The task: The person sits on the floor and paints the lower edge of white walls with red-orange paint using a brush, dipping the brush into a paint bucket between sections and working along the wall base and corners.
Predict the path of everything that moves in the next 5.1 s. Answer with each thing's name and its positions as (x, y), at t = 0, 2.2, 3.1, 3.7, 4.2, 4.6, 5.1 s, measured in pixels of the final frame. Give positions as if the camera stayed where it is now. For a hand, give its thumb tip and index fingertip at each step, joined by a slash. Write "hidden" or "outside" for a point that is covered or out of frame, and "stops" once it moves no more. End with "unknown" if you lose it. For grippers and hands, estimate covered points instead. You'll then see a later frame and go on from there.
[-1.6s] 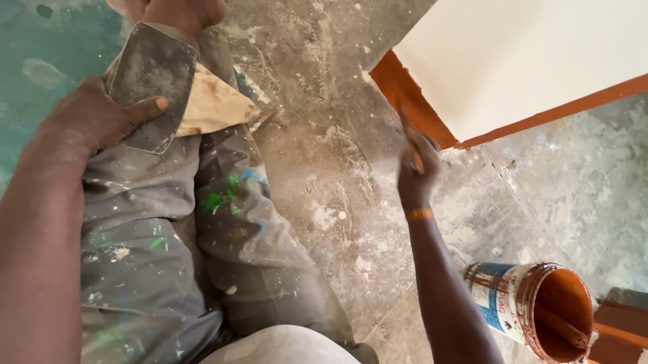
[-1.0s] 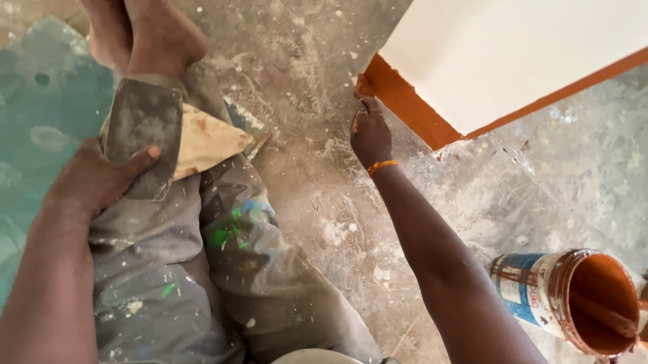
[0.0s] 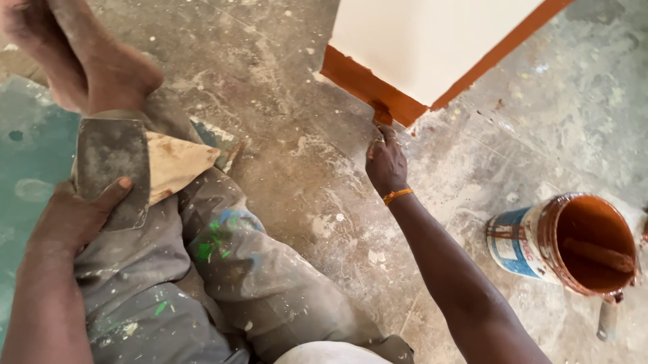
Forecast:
wooden-handled paint brush: (383, 121) (572, 247) stops
dark metal scraper plate: (113, 172) hidden (111, 156) (304, 218) (290, 214) (289, 216) (286, 205)
beige cloth rag: (177, 164) hidden (168, 166) (339, 238) (459, 191) (432, 203) (422, 251)
right hand: (372, 147)/(375, 144) (573, 225)/(565, 238) (522, 228)/(524, 234) (348, 225)/(339, 208) (459, 212)/(461, 184) (430, 223)/(430, 193) (429, 258)/(414, 247)

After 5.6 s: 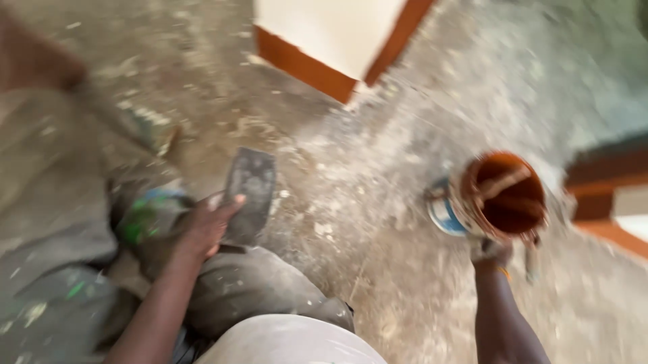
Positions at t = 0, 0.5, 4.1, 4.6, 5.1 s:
white and blue paint bucket: (488, 199) (450, 183) (348, 181) stops
beige cloth rag: (486, 246) (462, 229) (397, 142) (401, 147) (408, 133)
right hand: (477, 215)/(478, 206) (473, 196)/(456, 180) (373, 164)/(383, 137) (371, 167)/(378, 143) (386, 154)/(393, 129)

